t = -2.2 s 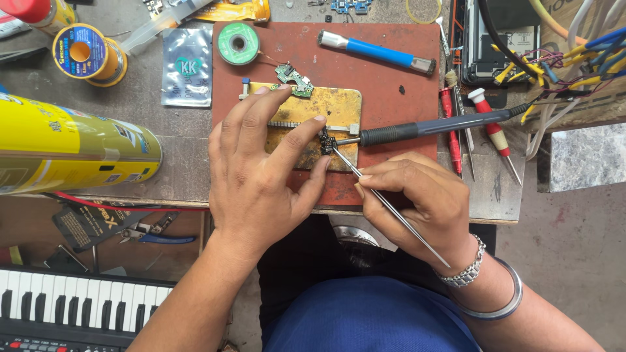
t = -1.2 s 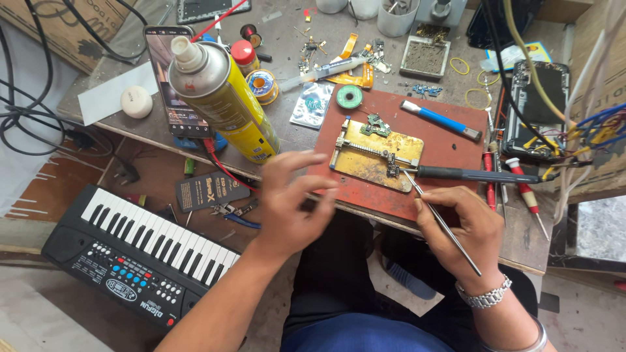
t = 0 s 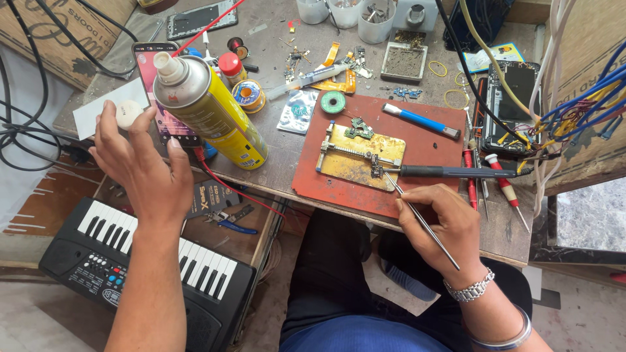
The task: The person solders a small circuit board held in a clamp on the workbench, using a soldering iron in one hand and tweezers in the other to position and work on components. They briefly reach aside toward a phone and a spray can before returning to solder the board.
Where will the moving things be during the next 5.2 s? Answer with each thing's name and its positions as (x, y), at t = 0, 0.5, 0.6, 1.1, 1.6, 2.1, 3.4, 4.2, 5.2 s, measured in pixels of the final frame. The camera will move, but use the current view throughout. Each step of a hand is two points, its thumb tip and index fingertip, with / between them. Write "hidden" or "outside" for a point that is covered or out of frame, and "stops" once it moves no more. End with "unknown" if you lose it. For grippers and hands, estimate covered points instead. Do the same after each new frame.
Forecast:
long metal tweezers: (423, 222) (422, 223) (421, 222) (422, 224) (423, 223) (426, 222) (423, 225) (415, 235) (415, 235)
left hand: (178, 144)/(152, 114) (183, 129)/(161, 105) (180, 127)/(156, 100) (186, 158)/(164, 137) (270, 191)/(261, 183) (363, 191)/(365, 168) (350, 200)/(348, 176) (376, 189)/(379, 149) (378, 189)/(383, 153)
right hand: (402, 202)/(409, 197) (402, 203)/(407, 198) (401, 203)/(406, 198) (401, 204)/(408, 199) (403, 203)/(408, 198) (404, 202)/(413, 195) (405, 205)/(411, 200) (398, 216)/(403, 209) (397, 215)/(401, 208)

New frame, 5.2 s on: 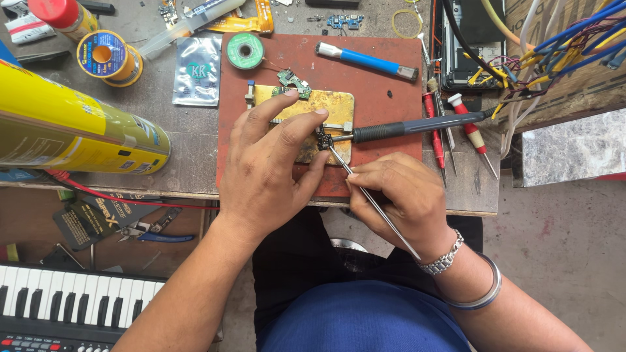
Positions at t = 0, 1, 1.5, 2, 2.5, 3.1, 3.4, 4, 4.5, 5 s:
left hand: (324, 156)/(322, 112) (324, 155)/(320, 115) (323, 155)/(319, 115) (323, 155)/(319, 116) (323, 155)/(319, 115) (322, 155)/(320, 115) (323, 156)/(319, 116) (321, 155)/(319, 115) (324, 156)/(320, 116) (296, 160)/(296, 154)

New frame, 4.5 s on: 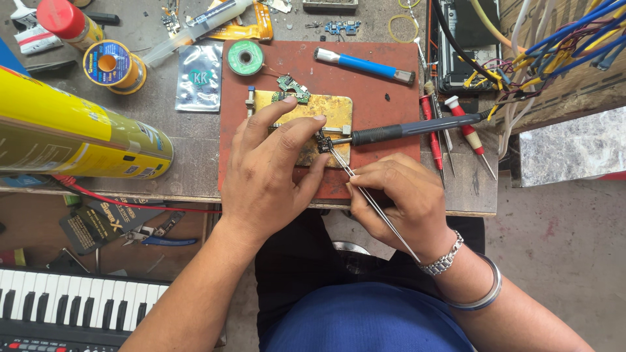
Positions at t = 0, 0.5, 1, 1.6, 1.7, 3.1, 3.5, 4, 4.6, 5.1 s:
long metal tweezers: (375, 205) (378, 197) (379, 195) (379, 191) (379, 192) (379, 192) (379, 191) (380, 189) (386, 187) (385, 188)
left hand: (325, 158)/(320, 119) (296, 163)/(296, 157) (47, 184)/outside (17, 122)/outside (12, 124)/outside (30, 157)/outside (28, 159)/outside (36, 163)/outside (55, 204)/(53, 210) (147, 204)/(131, 198)
right hand: (353, 185)/(358, 179) (356, 177)/(362, 172) (353, 173)/(360, 169) (352, 170)/(360, 166) (351, 170)/(359, 166) (353, 171)/(359, 166) (353, 171)/(359, 164) (354, 169)/(361, 163) (360, 165)/(369, 157) (359, 166)/(368, 157)

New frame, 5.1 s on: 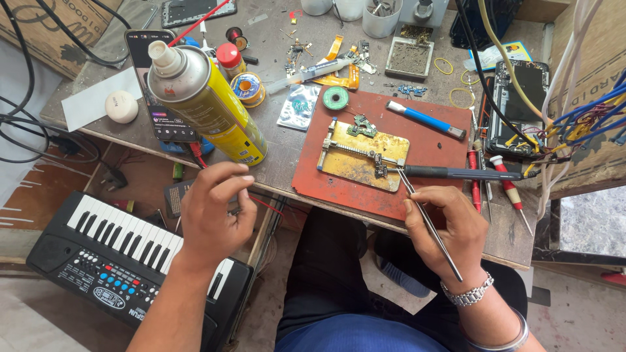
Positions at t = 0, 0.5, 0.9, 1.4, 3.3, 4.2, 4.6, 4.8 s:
long metal tweezers: (430, 226) (430, 225) (430, 226) (431, 228) (417, 235) stops
left hand: (244, 190)/(242, 179) (310, 210)/(312, 203) (347, 223)/(336, 218) (380, 190)/(384, 142) (380, 188)/(386, 152) stops
right hand: (410, 202)/(419, 196) (409, 202)/(418, 196) (410, 202)/(418, 196) (412, 205)/(420, 199) (398, 216)/(404, 207) stops

